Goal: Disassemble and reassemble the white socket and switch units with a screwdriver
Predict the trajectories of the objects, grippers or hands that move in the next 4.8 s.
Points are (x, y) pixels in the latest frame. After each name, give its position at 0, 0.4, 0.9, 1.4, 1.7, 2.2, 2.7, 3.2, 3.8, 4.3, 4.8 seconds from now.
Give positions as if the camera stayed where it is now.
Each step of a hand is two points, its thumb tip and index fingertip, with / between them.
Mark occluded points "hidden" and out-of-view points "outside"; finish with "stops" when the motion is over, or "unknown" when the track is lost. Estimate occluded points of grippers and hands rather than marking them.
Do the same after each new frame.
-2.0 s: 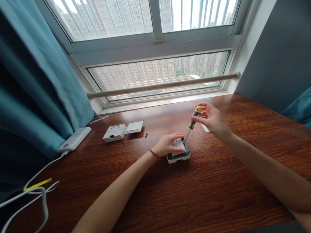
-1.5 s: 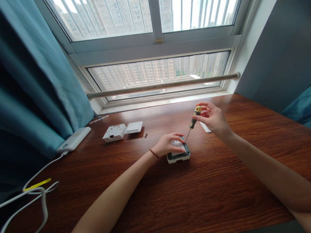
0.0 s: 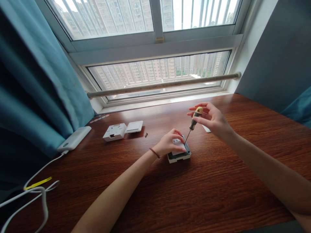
yellow and gray screwdriver: (193, 122) (191, 122) (196, 143) (188, 138) (190, 142) (201, 130) (198, 134) (200, 133) (199, 135) (199, 135) (202, 133)
small metal screw: hidden hidden hidden hidden hidden (185, 135) (180, 135) (146, 134) hidden hidden hidden
left hand: (186, 152)/(185, 144) (186, 151)/(185, 144) (186, 151)/(185, 144) (185, 152)/(182, 138) (185, 151)/(183, 138) (188, 142)/(185, 136) (180, 136)/(180, 139) (148, 136)/(147, 139) (149, 136)/(147, 137) (148, 136)/(146, 138) (149, 133)/(147, 136)
right hand: (194, 118)/(196, 108) (194, 119)/(193, 105) (191, 145)/(190, 144) (186, 145)/(187, 146) (188, 143)/(187, 144) (188, 133)/(189, 135) (185, 135)/(186, 134) (186, 133)/(187, 134) (185, 135)/(187, 136) (186, 136)/(187, 138) (188, 132)/(189, 131)

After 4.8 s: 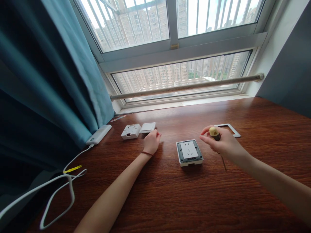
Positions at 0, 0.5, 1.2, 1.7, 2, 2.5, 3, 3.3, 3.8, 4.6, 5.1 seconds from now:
yellow and gray screwdriver: (216, 138) (195, 156) (160, 135) (162, 136) (162, 136) (169, 132) (166, 135) (168, 132) (164, 138) (164, 138) (170, 133)
left hand: (161, 134)/(159, 137) (205, 172)/(200, 162) (171, 132)/(167, 141) (173, 134)/(170, 143) (174, 134)/(170, 144) (177, 139)/(177, 135) (180, 140)/(175, 136) (174, 138)/(178, 134) (182, 143)/(178, 139) (180, 142)/(176, 135) (178, 141)/(176, 137)
right hand: (201, 136)/(202, 135) (192, 158)/(190, 142) (191, 168)/(186, 141) stops

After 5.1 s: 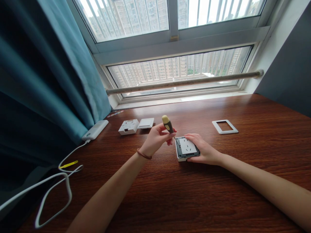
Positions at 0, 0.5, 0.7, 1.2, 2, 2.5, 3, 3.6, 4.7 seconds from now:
yellow and gray screwdriver: (170, 127) (168, 126) (165, 130) (170, 128) (168, 134) (188, 168) (170, 134) (214, 128) (209, 132)
white socket module with dark gray rim: (187, 146) (187, 146) (187, 146) (187, 146) (187, 146) (194, 149) (188, 147) stops
left hand: (177, 136)/(175, 132) (176, 132)/(171, 128) (179, 136)/(172, 128) (178, 136)/(176, 131) (180, 139)/(175, 133) (191, 161)/(194, 157) (180, 141)/(173, 144) (179, 146)/(179, 147) (179, 147)/(179, 147)
right hand: (189, 161)/(184, 138) (189, 161)/(184, 138) (189, 161)/(184, 138) (189, 161)/(184, 138) (190, 153)/(188, 133) (195, 156)/(194, 147) (186, 159)/(183, 147) (198, 134)/(197, 134) (194, 139)/(193, 139)

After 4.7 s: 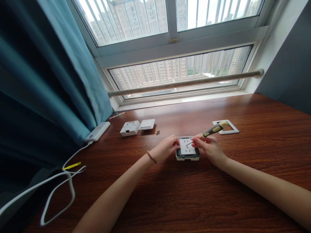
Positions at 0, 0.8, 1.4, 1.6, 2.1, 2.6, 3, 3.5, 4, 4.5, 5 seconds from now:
small metal screw: hidden hidden hidden hidden hidden hidden (176, 142) (160, 131) (161, 133) (162, 136) (160, 134)
left hand: (179, 148)/(179, 148) (178, 143)/(179, 146) (178, 146)/(179, 150) (178, 146)/(179, 149) (178, 147)/(178, 149) (177, 143)/(177, 146) (178, 143)/(177, 146) (162, 130)/(160, 132) (161, 127)/(161, 129) (162, 133)/(161, 132) (160, 136)/(158, 136)
right hand: (194, 140)/(193, 140) (191, 145)/(190, 147) (191, 145)/(190, 148) stops

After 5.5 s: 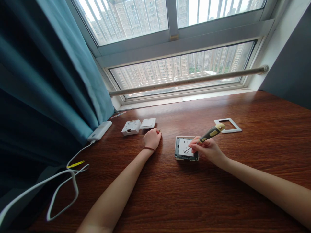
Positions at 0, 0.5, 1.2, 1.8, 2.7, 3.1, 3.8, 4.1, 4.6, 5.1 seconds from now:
yellow and gray screwdriver: (207, 136) (207, 136) (207, 136) (221, 123) (218, 139) (217, 140) (208, 127) (207, 128) (207, 129) (209, 129)
white socket module with dark gray rim: (187, 148) (187, 148) (186, 148) (186, 148) (186, 147) (185, 147) (172, 134) (175, 136) (179, 137) (179, 136)
left hand: (161, 133)/(159, 134) (160, 132)/(156, 132) (160, 132)/(156, 133) (181, 161)/(180, 133) (184, 160)/(186, 138) (183, 161)/(185, 138) (175, 144)/(166, 128) (179, 146)/(169, 130) (181, 148)/(173, 131) (181, 148)/(172, 130)
right hand: (192, 146)/(190, 149) (192, 146)/(191, 149) (192, 145)/(191, 149) (203, 127)/(203, 127) (200, 132)/(198, 135) (199, 132)/(198, 136) (207, 131)/(206, 130) (206, 132)/(205, 127) (204, 132)/(204, 127) (203, 131)/(206, 128)

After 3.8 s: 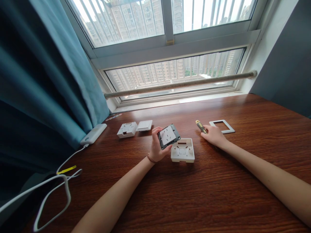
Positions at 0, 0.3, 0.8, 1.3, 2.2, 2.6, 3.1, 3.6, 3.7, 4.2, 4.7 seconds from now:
white socket module with dark gray rim: (168, 136) (172, 137) (176, 138) (176, 137) (172, 133) (173, 134) (186, 146) (190, 149) (190, 149) (194, 141) (192, 141)
white square cover frame: (222, 126) (222, 126) (222, 126) (222, 126) (221, 126) (222, 123) (191, 144) (192, 148) (191, 149) (194, 141) (192, 141)
left hand: (172, 145)/(163, 130) (176, 148)/(165, 132) (178, 150)/(170, 133) (178, 150)/(169, 132) (175, 145)/(165, 129) (176, 147)/(166, 131) (191, 163)/(178, 134) (195, 170)/(183, 136) (195, 171)/(183, 136) (187, 147)/(188, 146) (187, 146)/(187, 148)
right hand: (202, 133)/(202, 132) (201, 133)/(201, 129) (199, 133)/(200, 128) (199, 132)/(202, 129) (222, 122)/(225, 121) (222, 118)/(222, 118) (193, 133)/(194, 134) (195, 134)/(196, 136) (195, 135)/(193, 137) (199, 131)/(198, 132) (200, 131)/(196, 134)

